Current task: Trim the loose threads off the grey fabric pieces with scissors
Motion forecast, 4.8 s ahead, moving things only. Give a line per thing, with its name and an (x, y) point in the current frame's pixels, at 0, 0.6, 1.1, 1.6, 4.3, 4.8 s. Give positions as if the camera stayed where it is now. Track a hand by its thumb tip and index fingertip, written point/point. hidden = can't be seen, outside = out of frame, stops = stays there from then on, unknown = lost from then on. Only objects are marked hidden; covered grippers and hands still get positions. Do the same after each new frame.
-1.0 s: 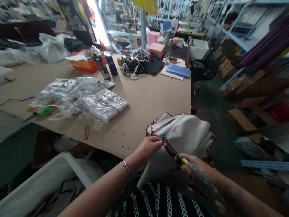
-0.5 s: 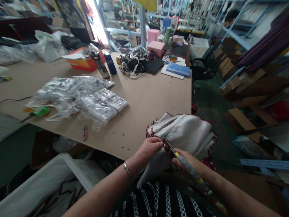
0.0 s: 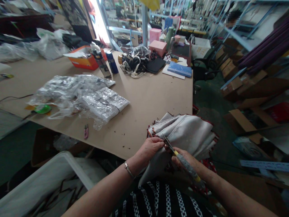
scissors with wrapped yellow handles: (177, 154) (181, 153) (174, 147) outside hidden (193, 162)
grey fabric piece with red trim: (157, 165) (157, 165) (166, 157) (219, 167) (216, 151) (194, 138)
grey fabric piece with red trim: hidden hidden hidden (156, 183) (152, 184) (160, 163)
right hand: (171, 158)/(166, 153) (173, 158)/(171, 149) (164, 164)/(159, 140) (260, 122)/(255, 108) unknown

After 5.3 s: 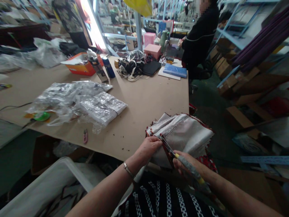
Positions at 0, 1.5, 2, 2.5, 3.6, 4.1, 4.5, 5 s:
scissors with wrapped yellow handles: (179, 157) hidden (190, 139) (179, 158) (173, 144) (184, 129) (188, 136) (192, 143)
grey fabric piece with red trim: (186, 134) (176, 134) hidden hidden hidden hidden hidden hidden
grey fabric piece with red trim: (160, 159) (208, 158) (179, 137) (183, 132) (184, 130) (184, 130) (184, 130) hidden
grey fabric piece with red trim: hidden (131, 197) (154, 157) (155, 159) (155, 160) (167, 157) (204, 150) (185, 132)
grey fabric piece with red trim: hidden hidden hidden hidden hidden hidden (146, 179) (162, 160)
left hand: (163, 143)/(162, 146) (145, 173)/(144, 181) (163, 141)/(162, 144) (161, 142)/(161, 144) (163, 142)/(162, 145) (140, 176)/(139, 171) (150, 168)/(152, 172) (163, 139)/(163, 142)

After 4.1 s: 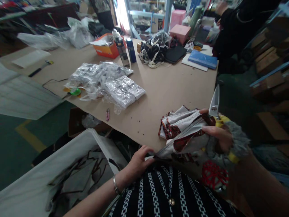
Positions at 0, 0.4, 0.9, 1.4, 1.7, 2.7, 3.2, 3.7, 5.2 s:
scissors with wrapped yellow handles: (220, 122) (220, 131) (220, 139) (199, 146) (195, 144) (228, 121) (247, 108) (199, 151) (197, 149)
grey fabric piece with red trim: (190, 148) (246, 149) (213, 127) (212, 126) (212, 126) (204, 125) hidden hidden hidden
grey fabric piece with red trim: hidden (169, 162) (180, 149) (179, 148) (179, 148) (232, 159) (212, 131) (215, 127) (214, 129)
left hand: (155, 158)/(155, 154) (173, 153)/(172, 157) (184, 130)/(182, 133) (185, 131)/(185, 134) (184, 131)/(184, 134) (161, 154)/(164, 158) (184, 131)/(182, 135) (184, 132)/(184, 135) (185, 137)/(184, 139)

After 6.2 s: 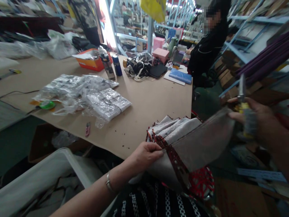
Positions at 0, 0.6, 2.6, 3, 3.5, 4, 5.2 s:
scissors with wrapped yellow handles: (245, 107) (185, 160) (230, 109) (190, 158) (179, 156) (178, 154) (198, 140)
grey fabric piece with red trim: (205, 142) (190, 138) hidden hidden hidden hidden hidden
grey fabric piece with red trim: (163, 170) (162, 158) (195, 135) (191, 134) (191, 134) (191, 134) hidden
grey fabric piece with red trim: hidden hidden (153, 164) (156, 160) (158, 162) (158, 161) (188, 143)
left hand: (161, 154)/(161, 159) (165, 141)/(165, 143) (166, 148)/(162, 152) (167, 141)/(166, 144) stops
right hand: (222, 112)/(225, 102) (181, 163)/(175, 166) (215, 110)/(220, 103) (187, 161)/(178, 154) (173, 160)/(169, 155) (173, 158)/(170, 152) (193, 144)/(188, 134)

